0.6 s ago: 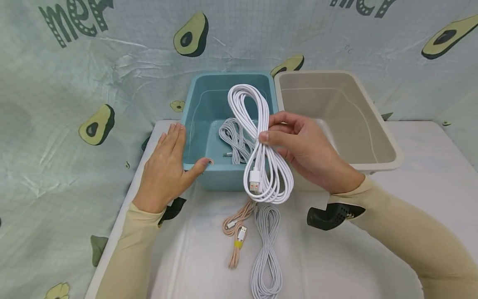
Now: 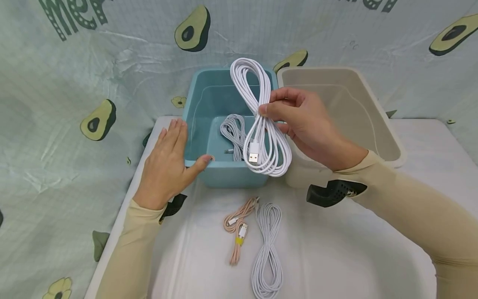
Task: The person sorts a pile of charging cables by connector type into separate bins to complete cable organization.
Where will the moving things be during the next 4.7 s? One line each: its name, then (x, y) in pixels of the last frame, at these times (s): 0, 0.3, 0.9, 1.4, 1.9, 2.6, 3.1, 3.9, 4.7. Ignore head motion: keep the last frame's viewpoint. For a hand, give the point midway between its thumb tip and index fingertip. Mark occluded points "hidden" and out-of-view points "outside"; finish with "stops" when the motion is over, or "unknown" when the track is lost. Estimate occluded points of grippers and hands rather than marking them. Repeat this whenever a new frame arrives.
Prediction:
coiled white USB cable: (261, 115) (257, 101) (245, 83) (240, 79) (237, 96) (231, 104) (234, 106) (238, 134) (238, 134)
right hand: (260, 107) (255, 94) (243, 75) (237, 74) (232, 91) (227, 98) (230, 99) stops

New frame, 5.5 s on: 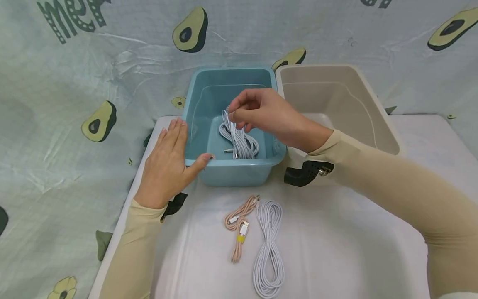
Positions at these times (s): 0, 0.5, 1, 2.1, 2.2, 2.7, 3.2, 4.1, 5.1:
right hand: (227, 115) (231, 145) (237, 178) (252, 208) (253, 208) (255, 211) (259, 215) (266, 219) (269, 239)

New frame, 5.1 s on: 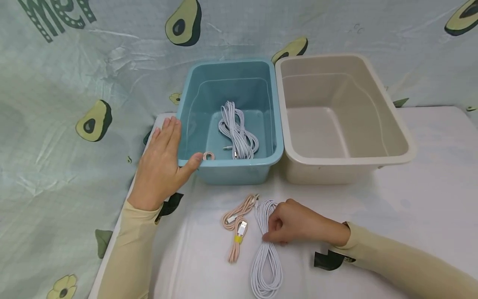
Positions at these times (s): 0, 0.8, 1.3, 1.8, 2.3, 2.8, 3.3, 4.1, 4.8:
coiled white USB cable: (267, 244) (271, 244) (275, 239) (281, 233) (281, 234) (282, 232) (286, 232) (284, 232) (279, 229)
right hand: (267, 241) (273, 243) (274, 239) (278, 233) (278, 231) (280, 229) (283, 227) (280, 228) (273, 228)

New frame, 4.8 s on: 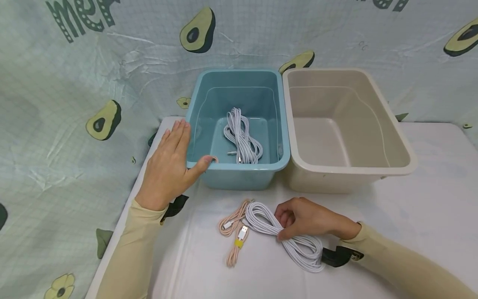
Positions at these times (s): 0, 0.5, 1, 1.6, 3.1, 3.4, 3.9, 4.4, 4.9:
coiled white USB cable: (282, 234) (277, 233) (278, 233) (277, 230) (279, 229) (281, 220) (275, 195) (260, 165) (235, 136)
right hand: (276, 233) (268, 232) (270, 232) (270, 229) (274, 220) (275, 208) (274, 181) (267, 146) (256, 119)

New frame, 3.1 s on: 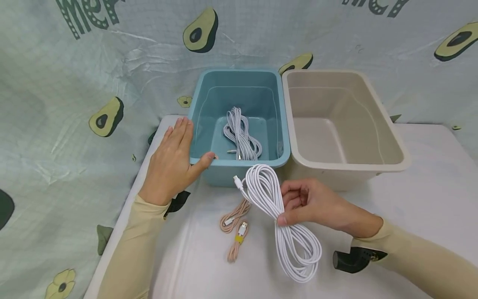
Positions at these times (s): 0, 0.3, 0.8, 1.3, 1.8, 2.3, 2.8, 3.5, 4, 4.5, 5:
coiled white USB cable: (282, 220) (284, 210) (282, 184) (273, 151) (260, 122) (249, 102) (240, 93) (235, 100) (233, 99) (270, 128) (270, 128)
right hand: (274, 215) (276, 203) (276, 176) (269, 142) (259, 116) (250, 100) (240, 93) (235, 100) (233, 99) (236, 94) (233, 97)

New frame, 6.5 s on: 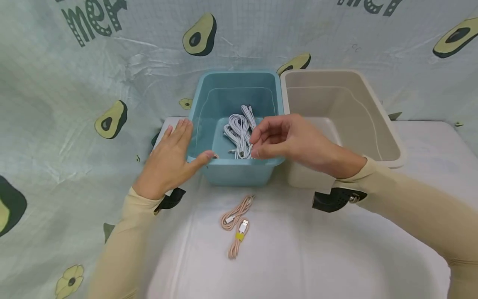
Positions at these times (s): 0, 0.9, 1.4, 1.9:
left hand: (198, 138) (236, 86) (277, 89) (284, 100)
right hand: (249, 150) (253, 223) (250, 240) (246, 238)

